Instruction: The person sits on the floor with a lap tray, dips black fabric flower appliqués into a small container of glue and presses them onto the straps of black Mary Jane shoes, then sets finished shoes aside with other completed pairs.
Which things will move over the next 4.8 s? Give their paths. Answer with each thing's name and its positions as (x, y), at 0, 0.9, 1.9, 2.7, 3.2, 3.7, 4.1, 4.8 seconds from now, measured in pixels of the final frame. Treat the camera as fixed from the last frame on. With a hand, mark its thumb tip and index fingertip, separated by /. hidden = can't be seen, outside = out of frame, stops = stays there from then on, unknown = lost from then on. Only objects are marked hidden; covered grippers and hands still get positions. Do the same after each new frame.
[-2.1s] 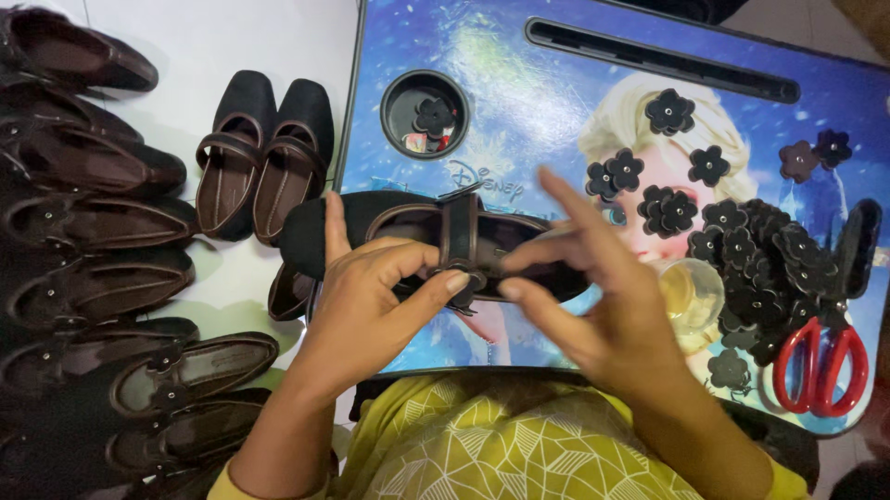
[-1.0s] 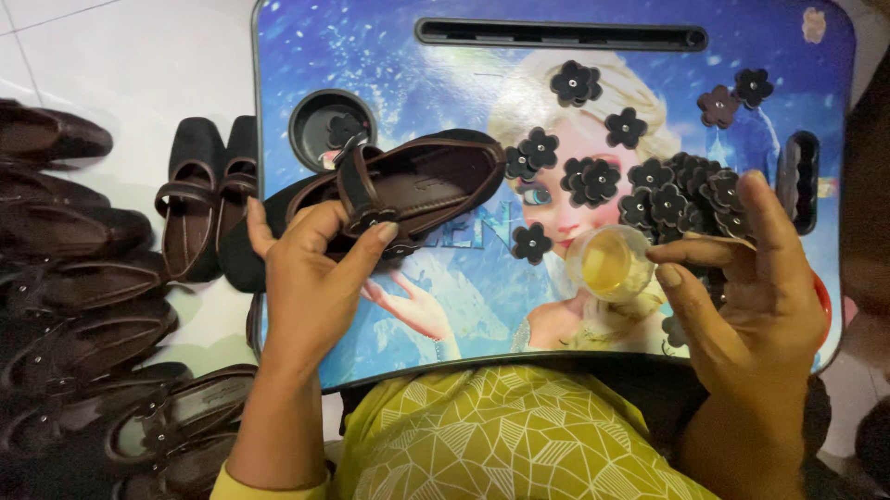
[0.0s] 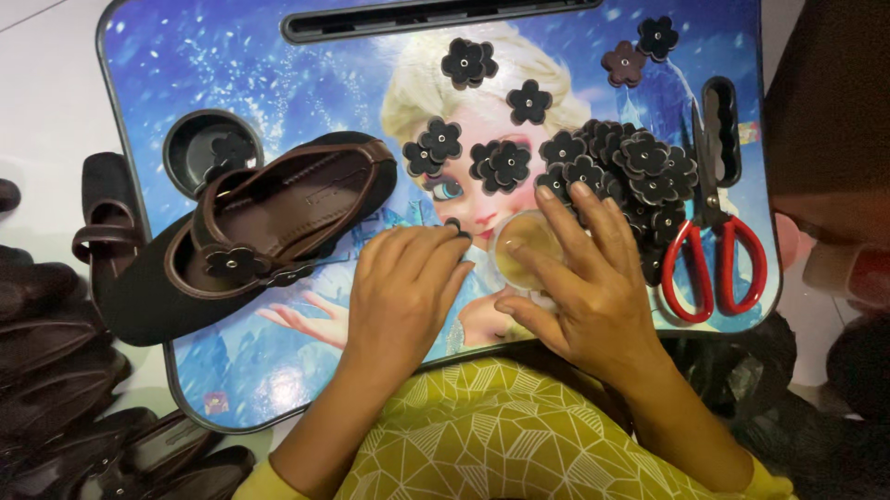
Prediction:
black fabric flower: (455, 233) (441, 234) (474, 282) (456, 272) (480, 284) (481, 281) (477, 281) (459, 289)
left hand: (466, 267)/(461, 240) (424, 253)/(420, 242) (444, 276)/(448, 278) (426, 267)/(435, 268) (450, 279)/(455, 281) (450, 275)/(457, 280) (446, 275)/(453, 279) (424, 279)/(437, 285)
right hand: (501, 306)/(519, 249) (521, 327)/(548, 293) (522, 316)/(496, 290) (509, 307)/(549, 281) (522, 310)/(500, 288) (512, 326)/(487, 297) (514, 321)/(486, 295) (512, 319)/(477, 292)

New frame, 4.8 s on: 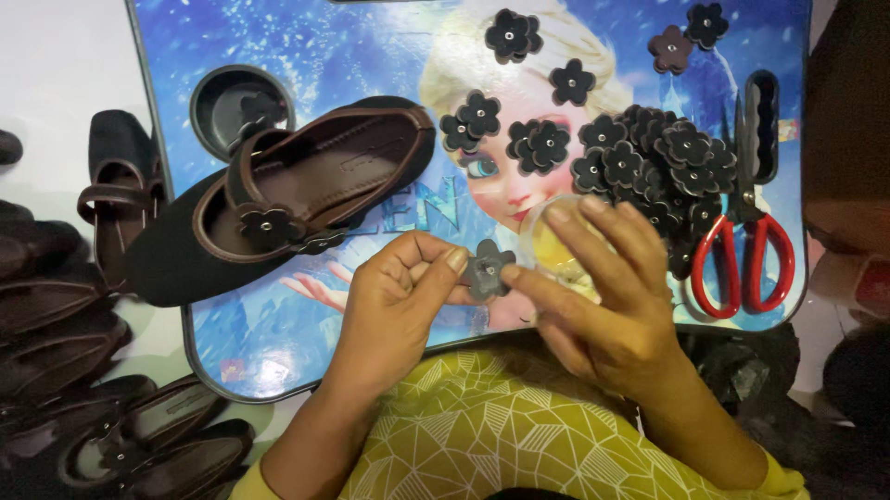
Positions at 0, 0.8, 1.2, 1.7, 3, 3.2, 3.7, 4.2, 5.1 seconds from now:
black Mary Jane shoe: (281, 199) (281, 199) (294, 196) (303, 248) (312, 241) (313, 240) (304, 248) (298, 248) (302, 237)
black fabric flower: (488, 269) (418, 304) (418, 294) (354, 301) (343, 286) (344, 285) (343, 294) (342, 296) (329, 271)
left hand: (457, 256)/(469, 263) (349, 287)/(358, 283) (232, 169)/(213, 135) (296, 287)/(291, 240) (325, 289)/(278, 227) (331, 285)/(284, 226) (343, 293)/(294, 234) (338, 288)/(293, 231) (317, 254)/(283, 210)
right hand: (547, 302)/(519, 270) (454, 290)/(455, 254) (458, 296)/(463, 204) (384, 299)/(378, 194) (377, 286)/(381, 202) (374, 289)/(378, 200) (370, 258)/(331, 213) (361, 256)/(327, 203) (347, 285)/(372, 144)

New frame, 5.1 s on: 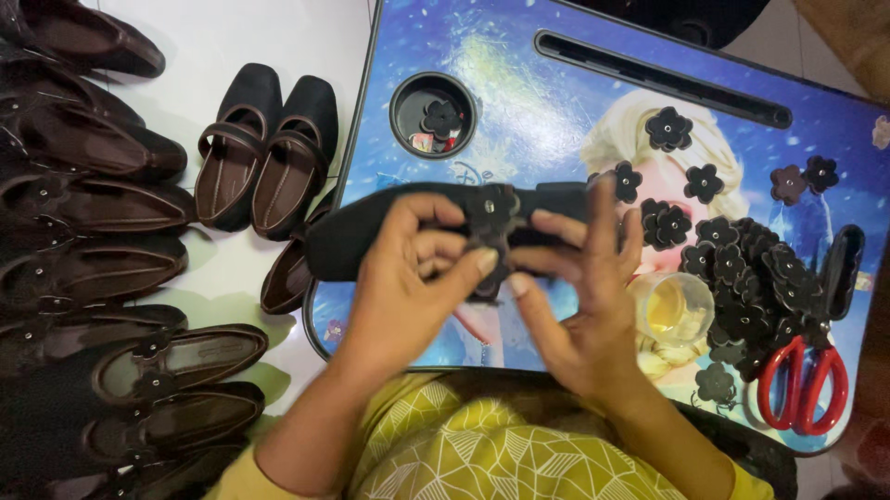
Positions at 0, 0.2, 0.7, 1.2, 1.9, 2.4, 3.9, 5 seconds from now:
black Mary Jane shoe: (466, 233) (484, 240) (481, 239) (482, 241) (482, 242) (482, 242) (440, 206) (191, 240)
black fabric flower: (488, 271) (503, 233) (488, 201) (489, 197) (484, 202) (479, 205) (464, 182) hidden
left hand: (487, 252)/(464, 205) (455, 212)/(448, 159) (471, 201)/(455, 154) (491, 201)/(468, 150) (445, 208)/(424, 146) (449, 199)/(425, 146) (470, 259)/(346, 190) (25, 248)/(3, 258)
right hand: (500, 288)/(599, 180) (522, 282)/(644, 159) (478, 252)/(557, 135) (486, 299)/(545, 172) (472, 264)/(564, 132) (488, 307)/(554, 173) (472, 207)/(532, 98) (435, 298)/(531, 191)

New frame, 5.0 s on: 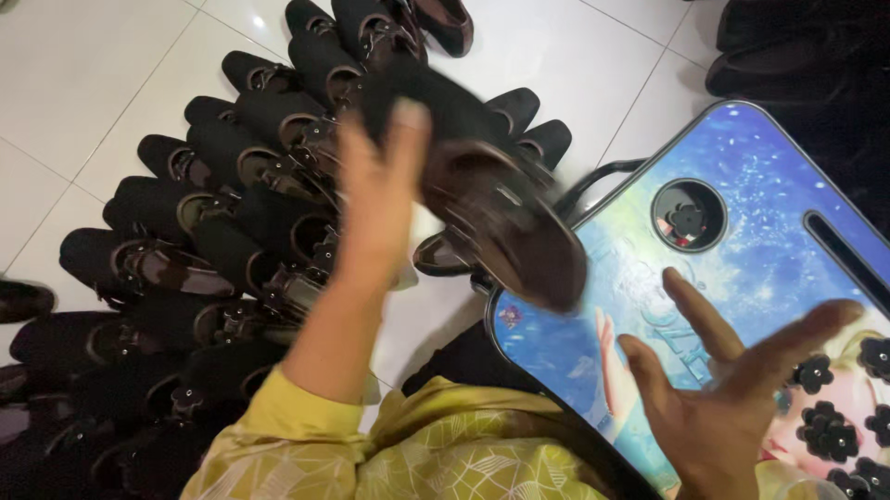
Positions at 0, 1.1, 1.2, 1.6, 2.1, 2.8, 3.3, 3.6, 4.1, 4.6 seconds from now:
black Mary Jane shoe: (445, 253) (493, 237) (497, 232) (426, 84) (755, 263) (744, 263) stops
black fabric flower: (812, 371) (812, 371) (812, 371) (812, 371) (812, 371) (812, 371) (805, 374) (797, 378) (801, 476) (782, 496)
left hand: (409, 124)/(351, 115) (456, 268)/(462, 248) (459, 254)/(453, 233) (422, 164)/(409, 151) (712, 327)/(773, 281) (809, 400)/(844, 383) (808, 406)/(844, 378) (814, 396)/(830, 386) (816, 474)/(845, 447) (792, 485)/(823, 414)
right hand: (624, 348)/(837, 326) (689, 379)/outside (702, 393)/outside (788, 499)/outside outside outside outside outside outside outside

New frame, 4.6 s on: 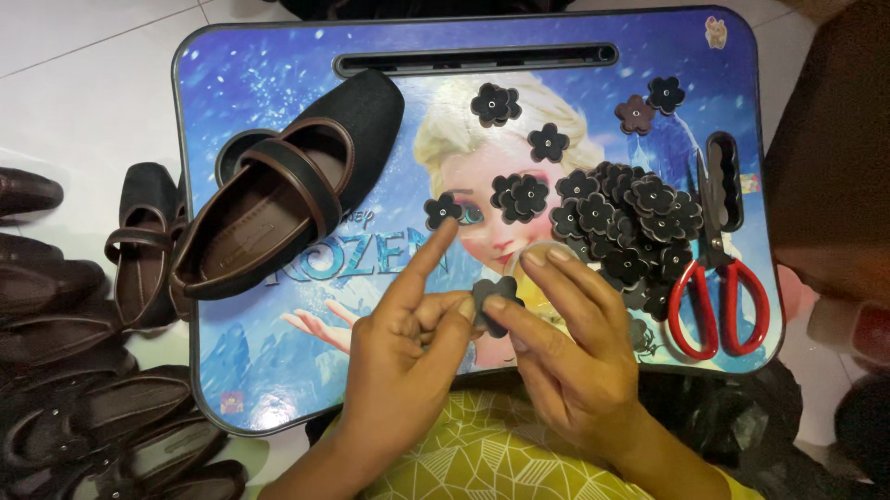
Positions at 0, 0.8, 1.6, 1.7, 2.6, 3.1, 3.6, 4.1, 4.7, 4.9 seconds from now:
black Mary Jane shoe: (288, 187) (288, 187) (288, 187) (288, 187) (323, 232) (308, 255) (316, 254) (321, 254) (306, 227) (323, 234)
black fabric flower: (496, 304) (503, 311) (489, 332) (488, 336) (355, 312) (345, 319) (346, 314) (340, 305) hidden hidden
left hand: (466, 311)/(445, 229) (478, 316)/(446, 227) (457, 325)/(441, 238) (459, 328)/(444, 242) (331, 301)/(308, 300) (347, 368)/(318, 312) (327, 328)/(324, 314) (326, 312)/(318, 311) (347, 268)/(319, 272) (368, 272)/(335, 284)
right hand: (520, 330)/(498, 302) (535, 331)/(508, 302) (531, 321)/(541, 285) (518, 328)/(533, 287) (381, 311)/(378, 221) (359, 322)/(348, 233) (360, 317)/(350, 231) (357, 324)/(349, 235) (461, 320)/(481, 243) (474, 323)/(493, 248)

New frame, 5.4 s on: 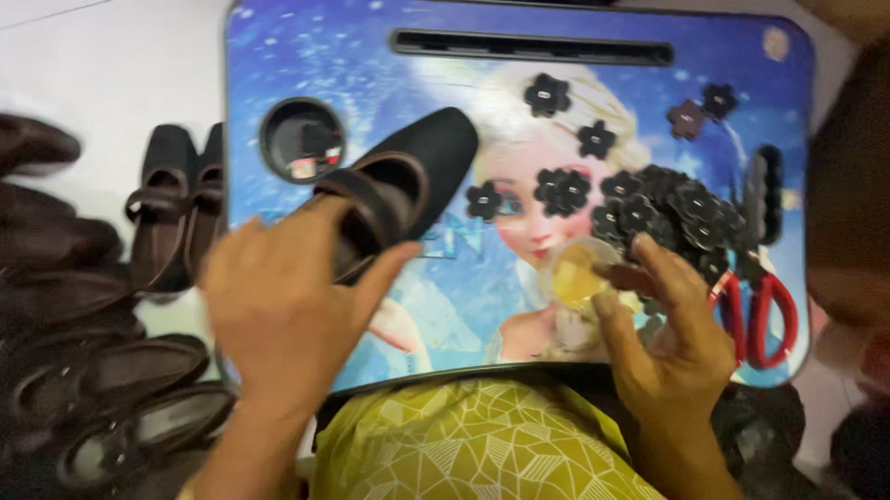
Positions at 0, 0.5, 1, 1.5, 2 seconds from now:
black Mary Jane shoe: (373, 201) (359, 169) (393, 129) (373, 141) (373, 141)
black fabric flower: hidden (379, 187) (354, 84) stops
left hand: (412, 255)/(346, 217) (351, 115)/(346, 150) (363, 128)/(380, 104) (495, 235)/(500, 202) (496, 220)/(495, 200)
right hand: (600, 298)/(642, 244) (591, 326)/(617, 277) (553, 320)/(579, 270) (566, 343)/(600, 309) (591, 373)/(602, 335)

